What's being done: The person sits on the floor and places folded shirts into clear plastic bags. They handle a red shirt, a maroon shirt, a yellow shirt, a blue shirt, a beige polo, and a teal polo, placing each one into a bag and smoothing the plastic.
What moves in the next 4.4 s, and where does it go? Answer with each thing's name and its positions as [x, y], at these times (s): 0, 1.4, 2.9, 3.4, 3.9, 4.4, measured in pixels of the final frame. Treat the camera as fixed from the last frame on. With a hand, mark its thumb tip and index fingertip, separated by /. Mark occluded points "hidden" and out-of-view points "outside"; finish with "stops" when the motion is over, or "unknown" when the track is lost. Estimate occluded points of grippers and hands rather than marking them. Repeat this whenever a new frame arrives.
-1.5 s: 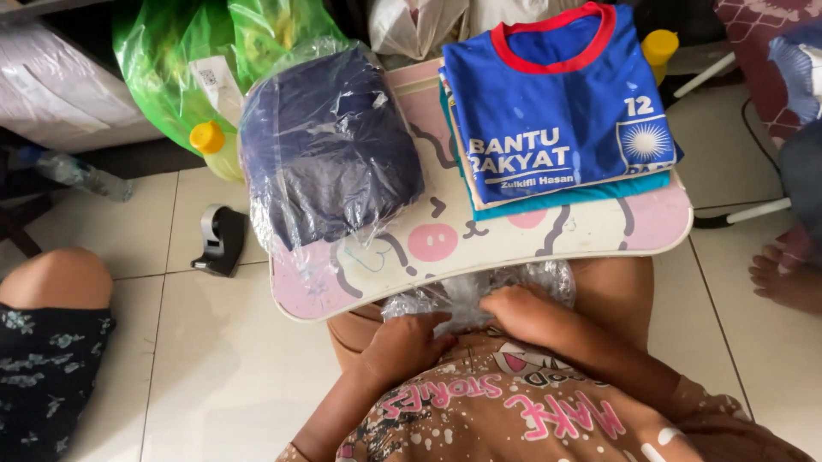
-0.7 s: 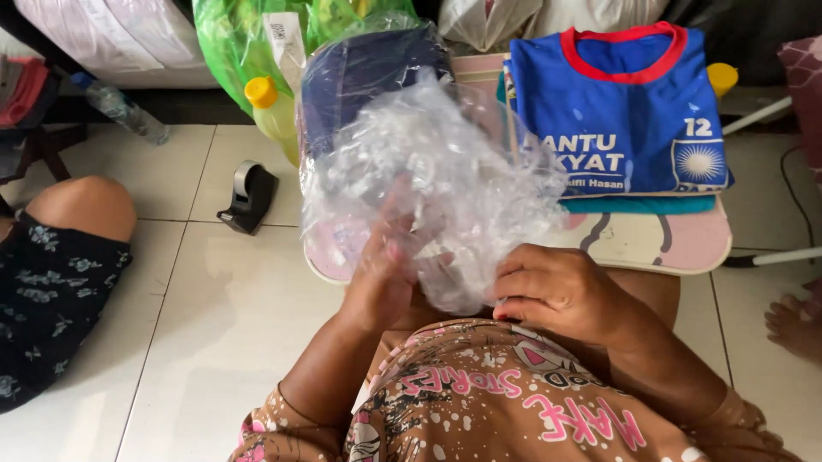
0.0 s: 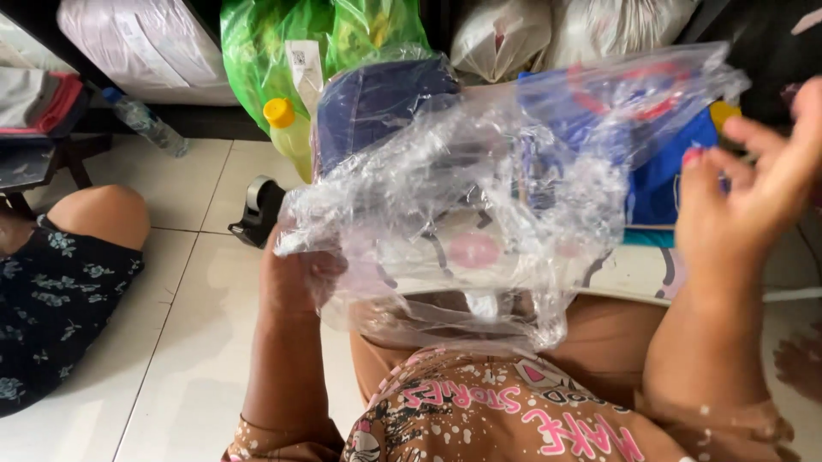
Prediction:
clear plastic bag: [488, 205] [490, 253] [424, 143] [408, 132] [407, 164] [409, 159]
left hand: [297, 217]/[313, 214] [216, 295]/[260, 345] [325, 153]/[324, 122] [333, 146]/[311, 100] [391, 181]/[378, 129] [381, 177]/[372, 129]
right hand: [702, 157]/[807, 94] [774, 240]/[722, 277] [474, 153]/[481, 115] [420, 157]/[401, 122] [407, 142]/[389, 123] [409, 167]/[385, 134]

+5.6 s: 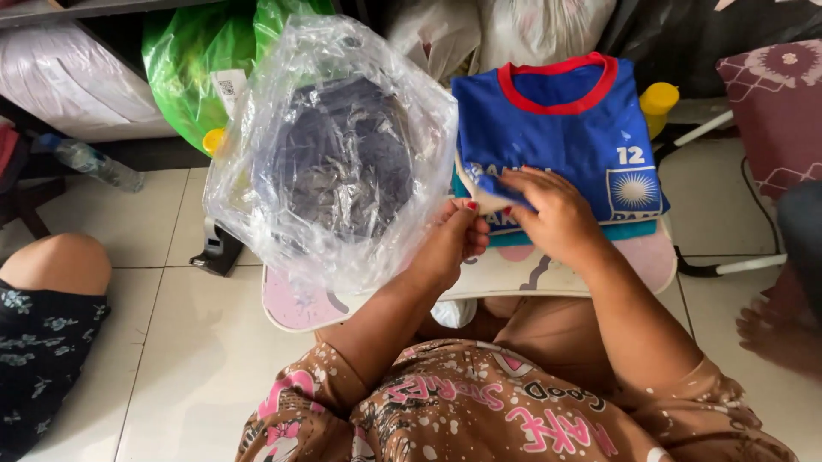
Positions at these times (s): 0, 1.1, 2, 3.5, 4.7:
blue shirt with red collar: [555, 144] [529, 207] [505, 227] [328, 173] [306, 174]
left hand: [471, 208]/[475, 209] [462, 232]/[453, 217] [433, 268]/[445, 214] [305, 169]/[284, 125] [389, 214]/[378, 168]
right hand: [512, 210]/[502, 178] [556, 225]/[562, 198] [608, 219]/[598, 151] [297, 155]/[297, 122] [470, 163]/[479, 149]

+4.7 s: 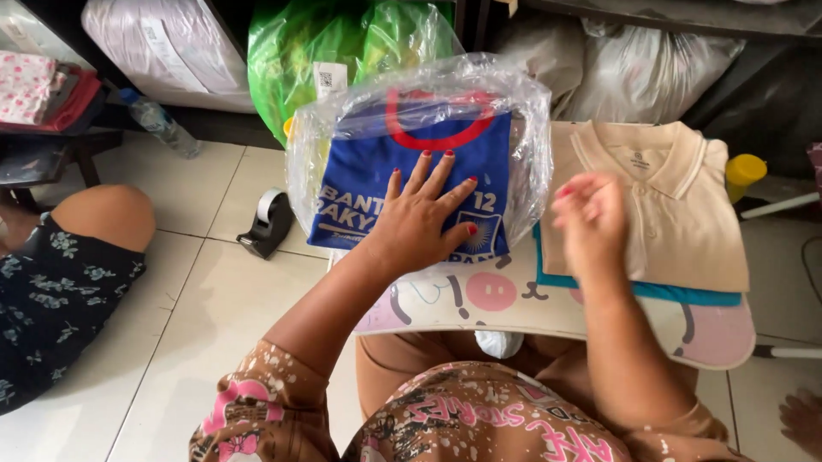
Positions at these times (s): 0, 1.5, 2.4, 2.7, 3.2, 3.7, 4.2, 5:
clear plastic bag: [421, 160] [418, 179] [428, 157] [429, 153] [432, 154] [415, 147] stops
beige polo shirt: [649, 205] [649, 205] [649, 205] [649, 205] [649, 205] [649, 205] [641, 195] [614, 207]
left hand: [472, 227]/[468, 181] [442, 314]/[429, 276] [279, 127]/[289, 112] [331, 141]/[293, 110] [287, 107]/[306, 122] [400, 236]/[400, 204] [536, 250]/[541, 242] [542, 214]/[535, 213]
right hand: [563, 194]/[574, 182] [381, 214]/[372, 172] [441, 80]/[447, 51] [466, 76]/[465, 50] [439, 157]/[432, 139] [497, 165]/[481, 121] [562, 254]/[566, 223] [584, 231]/[592, 194]

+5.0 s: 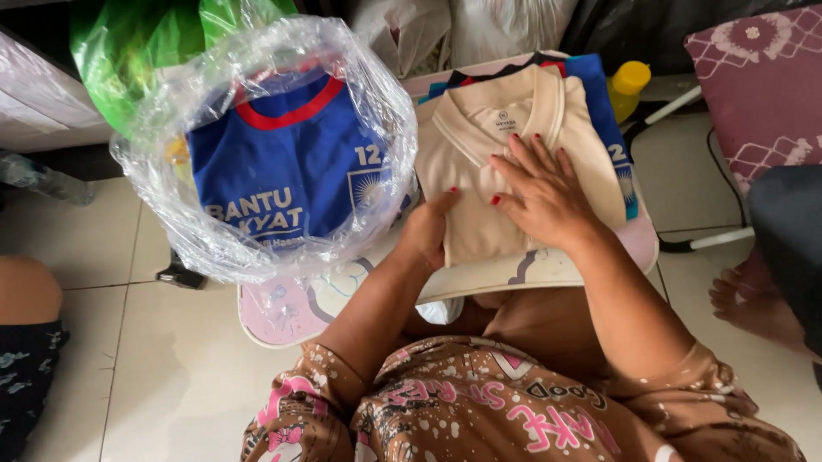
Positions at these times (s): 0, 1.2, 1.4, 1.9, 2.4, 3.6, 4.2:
clear plastic bag: [267, 151] [267, 151] [267, 151] [267, 151] [267, 151] [333, 160] [298, 163]
beige polo shirt: [516, 167] [526, 232] [371, 208] [313, 148] [309, 155] [316, 177] [320, 185]
left hand: [453, 190]/[452, 189] [441, 293]/[452, 225] [255, 255]/[279, 235] [262, 174]/[214, 134] [256, 199]/[218, 147] [219, 112]/[206, 98] [278, 123]/[262, 92]
right hand: [493, 199]/[493, 159] [642, 253]/[605, 166] [513, 176]/[462, 112] [383, 138]/[391, 113] [399, 199]/[393, 120] [235, 173]/[218, 103] [300, 113]/[284, 101]

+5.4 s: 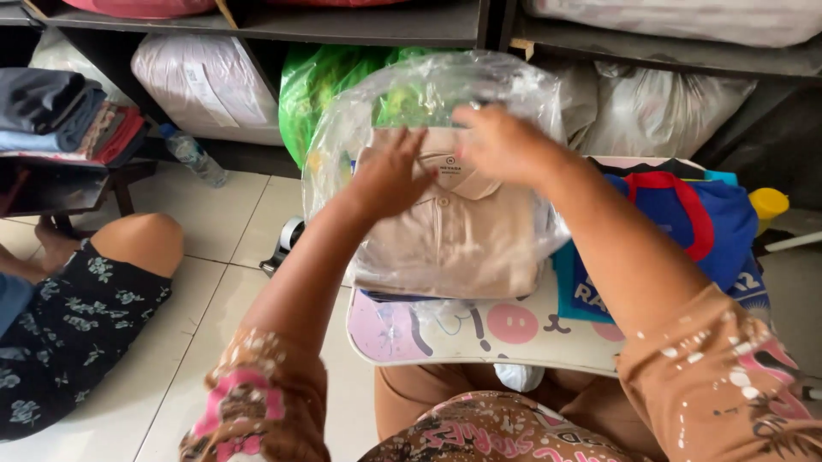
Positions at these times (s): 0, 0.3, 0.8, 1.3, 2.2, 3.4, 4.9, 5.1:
clear plastic bag: [437, 173] [435, 189] [434, 156] stops
beige polo shirt: [447, 216] [443, 211] [463, 267] stops
blue shirt with red collar: [681, 231] [681, 231] [672, 228] [660, 239] [632, 226] [586, 270] [438, 160] [446, 171]
left hand: [432, 176]/[425, 130] [420, 267]/[417, 237] [593, 312]/[607, 267] [604, 250]/[617, 209] [636, 246]/[625, 206] [535, 245]/[526, 246] [368, 154]/[347, 133] [419, 193]/[408, 145]
right hand: [462, 151]/[454, 117] [469, 242]/[446, 187] [614, 250]/[626, 220] [702, 213]/[710, 177] [667, 199]/[685, 179] [646, 279]/[652, 249] [492, 164]/[522, 112] [499, 174]/[512, 126]

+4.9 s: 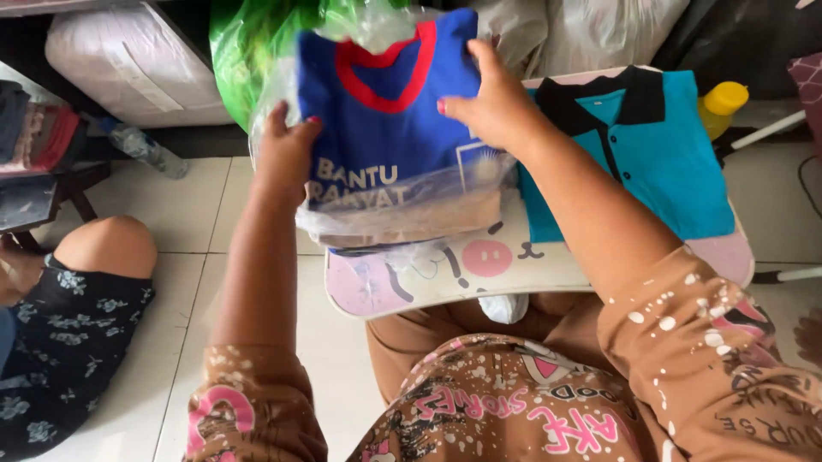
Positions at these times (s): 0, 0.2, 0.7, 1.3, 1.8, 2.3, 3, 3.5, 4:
clear plastic bag: [385, 193] [385, 193] [385, 193] [410, 105] [391, 116] [380, 126] stops
blue shirt with red collar: [392, 115] [400, 126] [398, 138] [404, 139] [404, 143] [394, 155] [378, 147] stops
teal polo with black collar: [629, 154] [629, 154] [629, 154] [629, 154] [629, 154] [629, 154] [605, 158] [605, 190] [606, 186]
left hand: [312, 124]/[288, 105] [376, 156]/[351, 105] [403, 167]/[370, 119] [489, 95]/[477, 49] [384, 106]/[359, 93] [380, 119]/[353, 82] [529, 248]/[537, 220] [584, 275]/[600, 226] [605, 271]/[605, 212]
right hand: [447, 109]/[469, 44] [456, 119]/[458, 61] [467, 97]/[454, 84] [522, 8]/[516, 6] [507, 53]/[537, 14] [398, 180]/[394, 130] [561, 247]/[578, 191] [602, 229]/[605, 189] [637, 198]/[679, 163]

